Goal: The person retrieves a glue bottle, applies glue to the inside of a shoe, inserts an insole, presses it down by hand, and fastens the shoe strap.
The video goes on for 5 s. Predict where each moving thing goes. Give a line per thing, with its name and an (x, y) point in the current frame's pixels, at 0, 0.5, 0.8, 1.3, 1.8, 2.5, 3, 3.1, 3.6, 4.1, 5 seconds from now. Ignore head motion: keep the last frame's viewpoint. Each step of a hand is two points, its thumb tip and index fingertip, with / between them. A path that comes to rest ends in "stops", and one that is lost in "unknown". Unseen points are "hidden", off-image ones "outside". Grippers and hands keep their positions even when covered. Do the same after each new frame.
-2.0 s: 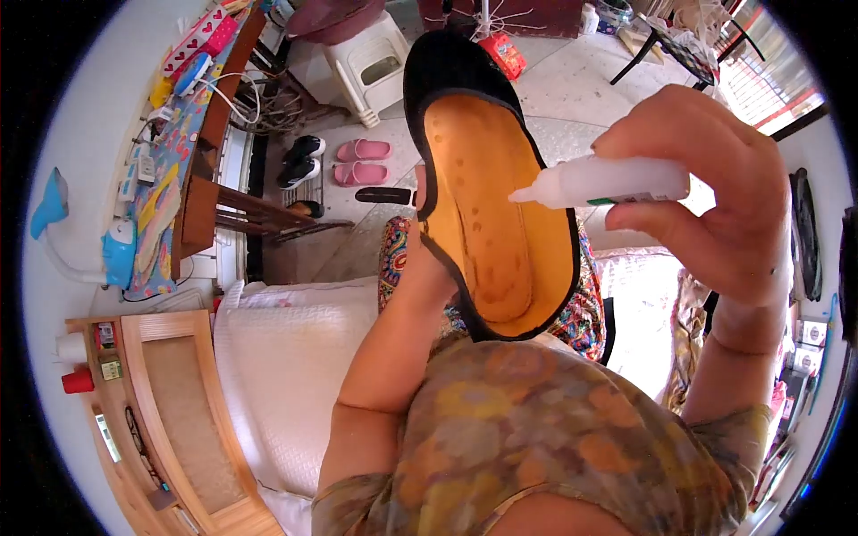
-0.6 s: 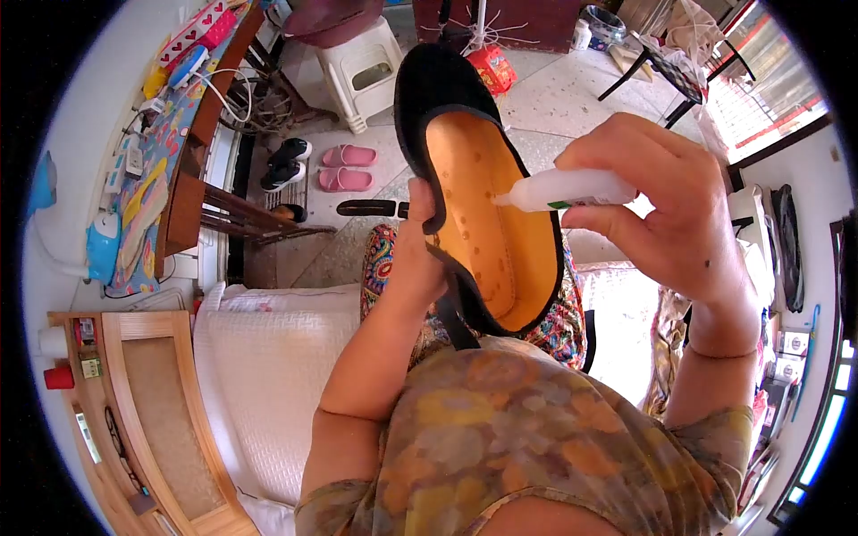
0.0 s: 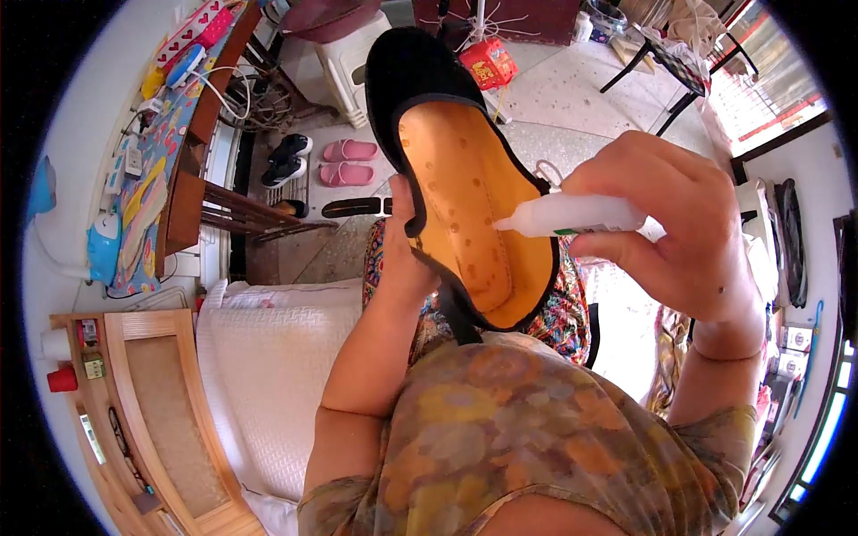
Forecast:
black cloth shoe with yellow lining: (459, 185) (442, 189) (437, 186) (429, 190) (433, 195) (448, 196) (458, 197) (459, 195) (449, 201) (439, 198) (442, 201)
white glue bottle: (574, 216) (549, 253) (545, 282) (533, 298) (539, 262) (503, 149) (470, 135) (465, 135) (435, 142) (424, 138) (431, 135)
left hand: (378, 176)/(445, 153) (379, 183)/(436, 153) (378, 177)/(433, 148) (383, 173)/(438, 147) (382, 173)/(438, 147) (389, 170)/(469, 156) (431, 166)/(456, 144) (432, 173)/(454, 155) (392, 190)/(446, 166) (384, 185)/(432, 162) (395, 179)/(437, 157)
right hand: (582, 249)/(591, 196) (570, 289)/(562, 236) (569, 319)/(556, 260) (550, 335)/(536, 273) (551, 292)/(540, 235) (526, 163)/(513, 120) (489, 148)/(483, 112) (484, 153)/(478, 116) (453, 160)/(454, 131) (441, 154)/(438, 125) (446, 149)/(447, 122)

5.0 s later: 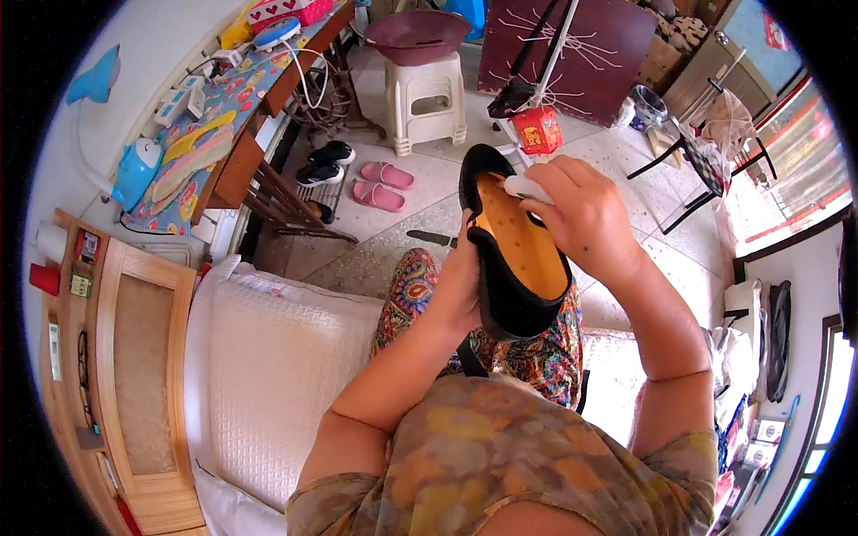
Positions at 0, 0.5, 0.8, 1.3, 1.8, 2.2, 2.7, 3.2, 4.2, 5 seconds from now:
black cloth shoe with yellow lining: (512, 244) (520, 249) (518, 248) (464, 222) (386, 227) (326, 248) hidden hidden (313, 260) (321, 235)
white glue bottle: (528, 189) (527, 185) (525, 186) (529, 178) (424, 204) (329, 67) (231, 70) stops
pastel striped insole: (193, 163) (193, 163) (193, 163) (193, 163) (193, 163) (193, 163) (193, 163) (193, 163) (183, 168) (445, 193)
left hand: (483, 215)/(515, 207) (482, 212)/(525, 213) (488, 211)/(523, 212) (430, 206)/(463, 196) (353, 219)/(380, 204) (301, 246)/(329, 233) unknown
right hand: (535, 204)/(544, 184) (534, 200)/(539, 182) (533, 200)/(536, 179) (551, 176)/(542, 166) (439, 230)/(428, 217) (340, 94)/(339, 80) (229, 84)/(237, 69) (234, 93)/(248, 73) (186, 156)/(180, 143) (432, 204)/(408, 199)

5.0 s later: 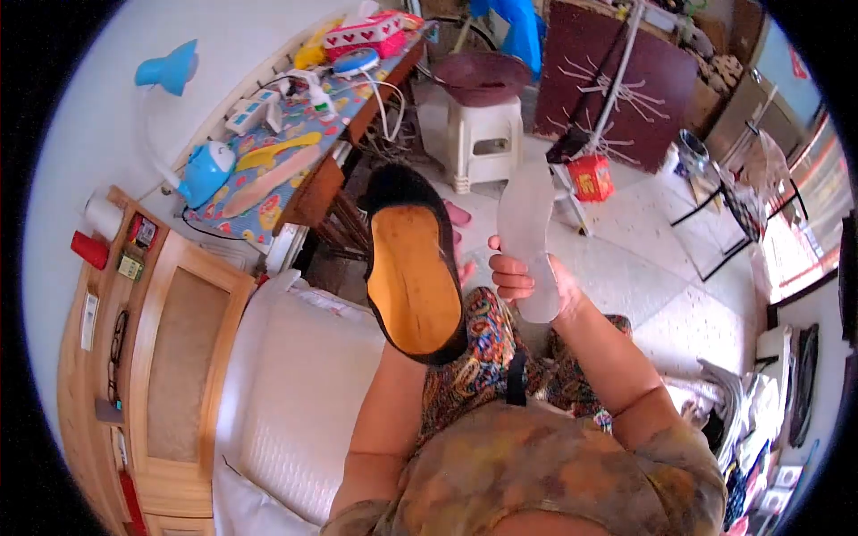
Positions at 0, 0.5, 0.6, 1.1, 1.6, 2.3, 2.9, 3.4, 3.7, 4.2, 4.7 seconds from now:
black cloth shoe with yellow lining: (413, 264) (518, 268) (530, 269) (556, 275) (554, 270) (532, 243) (523, 256) (556, 274) (564, 294) (559, 304) (547, 297)
pastel striped insole: (527, 239) (575, 287) (573, 289) (595, 289) (603, 290) (627, 285) (651, 266) (583, 280) (578, 286) hidden hidden
left hand: (418, 247)/(439, 232) (511, 263)/(544, 253) (509, 254)/(548, 250) (536, 255)/(563, 248) (541, 257)/(563, 246) (517, 258)/(517, 229) (517, 282)/(510, 251) (576, 313)/(548, 235) (571, 335)/(551, 256) (571, 341)/(564, 290) (568, 335)/(568, 297)
right hand: (518, 248)/(498, 242) (569, 314)/(551, 309) (561, 309)/(545, 296) (610, 259)/(589, 236) (630, 261)/(611, 243) (651, 268)/(650, 243) (702, 250)/(693, 245) (602, 288)/(602, 287) (590, 293)/(589, 292) (594, 306)/(582, 294) (590, 302)/(563, 278)

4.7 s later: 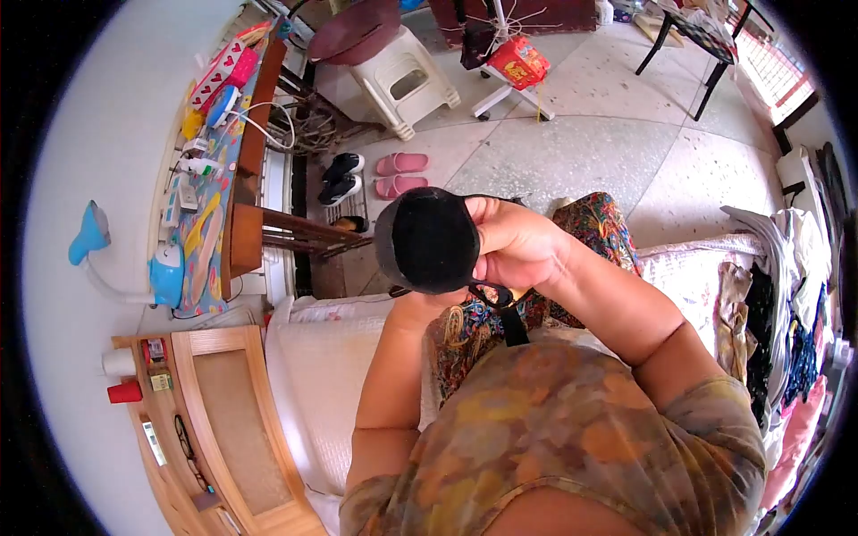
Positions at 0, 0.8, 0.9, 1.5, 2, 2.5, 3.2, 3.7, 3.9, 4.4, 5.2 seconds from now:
black cloth shoe with yellow lining: (434, 248) (430, 238) (426, 230) (414, 226) (457, 239) (481, 244) (482, 242) (478, 240) (465, 250) (479, 231) (457, 231)
pastel striped insole: hidden hidden hidden (421, 244) (451, 247) (476, 249) (477, 243) (474, 248) (461, 262) (483, 231) (462, 231)
left hand: (481, 280)/(466, 234) (471, 255)/(465, 228) (462, 254)/(457, 228) (375, 205)/(407, 186) (427, 221)/(461, 206) (465, 226)/(485, 211) (467, 230)/(489, 213) (456, 244)/(473, 217) (456, 233)/(479, 216) (443, 229)/(472, 210) (411, 214)/(451, 196)
right hand: (468, 241)/(428, 225) (465, 229)/(438, 217) (463, 211)/(446, 201) (515, 255)/(494, 252) (491, 318)/(466, 315) (479, 330)/(461, 329) (474, 327)/(462, 318) (477, 325)/(467, 321) (499, 303)/(484, 298) (496, 305)/(489, 301) (515, 313)/(478, 287)

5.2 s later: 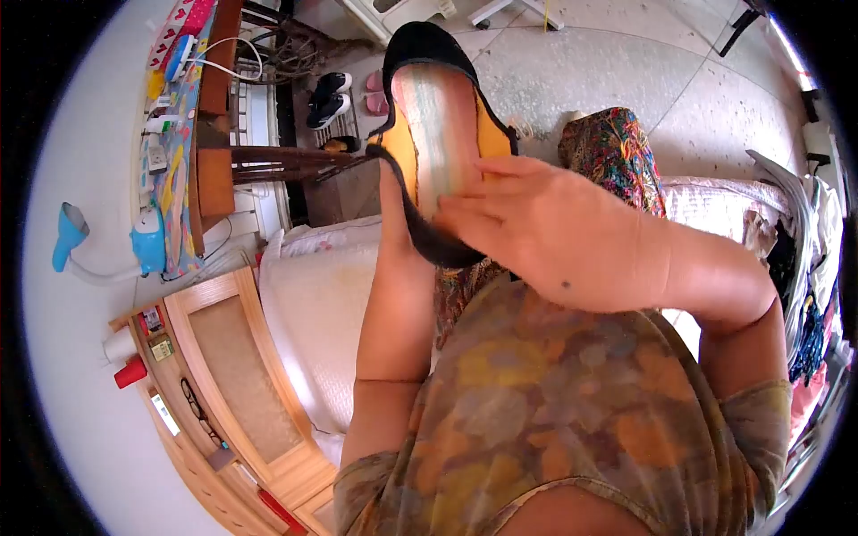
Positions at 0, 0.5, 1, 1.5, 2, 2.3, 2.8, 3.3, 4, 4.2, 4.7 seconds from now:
black cloth shoe with yellow lining: (440, 145) (458, 137) (475, 144) (482, 121) (504, 129) (489, 126) (436, 118) (415, 133) (394, 135) (395, 127) (364, 128)
pastel striped insole: (440, 145) (452, 82) hidden hidden hidden (462, 89) (408, 107) (424, 144) (410, 156) (405, 149) (377, 150)
left hand: (377, 128)/(432, 102) (412, 111)/(462, 96) (442, 121)/(463, 122) (451, 108)/(474, 109) (463, 114)/(487, 116) (447, 115)/(480, 109) (384, 128)/(435, 111) (374, 141)/(395, 111) (338, 130)/(378, 79) (330, 121)/(371, 83) (301, 133)/(350, 84)
right hand: (514, 256)/(464, 220) (484, 141)/(432, 91) (471, 144)/(444, 73) (464, 118)/(446, 68) (483, 101)/(453, 71) (493, 129)/(441, 92) (502, 171)/(427, 138) (518, 275)/(474, 242) (507, 242)/(423, 143) (502, 246)/(436, 164) (480, 256)/(419, 209)

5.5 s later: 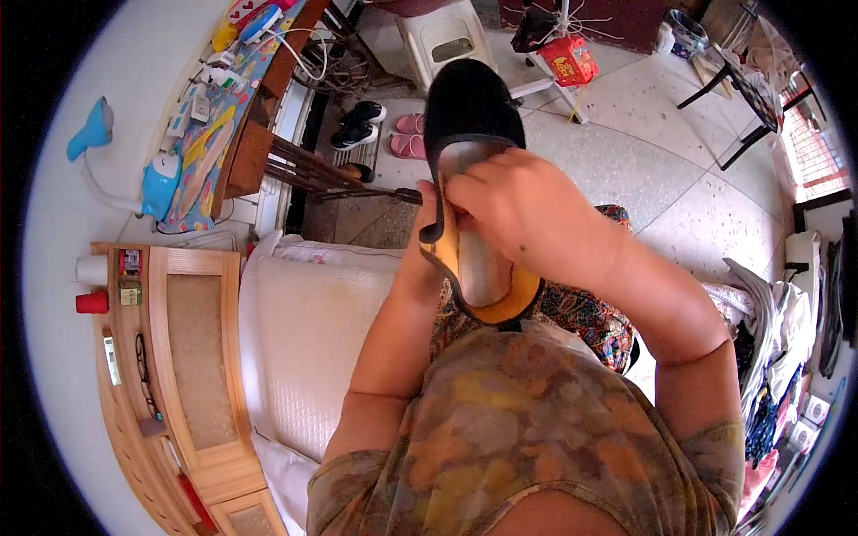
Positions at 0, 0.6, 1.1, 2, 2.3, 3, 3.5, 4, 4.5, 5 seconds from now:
black cloth shoe with yellow lining: (477, 190) (473, 186) (463, 167) (464, 180) (465, 181) (462, 183) (468, 188) (458, 182) (477, 194) (487, 201)
pastel striped insole: (473, 241) (465, 229) (456, 155) (461, 156) (461, 153) (459, 223) (460, 229) (459, 165) (474, 210) (491, 165)
left hand: (428, 168)/(479, 155) (418, 153)/(478, 131) (432, 144)/(483, 135) (443, 157)/(459, 135) (438, 165)/(463, 140) (424, 157)/(455, 137) (447, 170)/(463, 146) (415, 168)/(462, 149) (436, 171)/(480, 157) (456, 181)/(476, 193)
right hand: (475, 220)/(475, 204) (486, 234)/(464, 192) (480, 231)/(467, 186) (488, 221)/(468, 189) (469, 245)/(472, 190) (469, 241)/(472, 199) (489, 243)/(469, 200) (485, 235)/(473, 206) (500, 249)/(489, 219) (497, 223)/(496, 207)

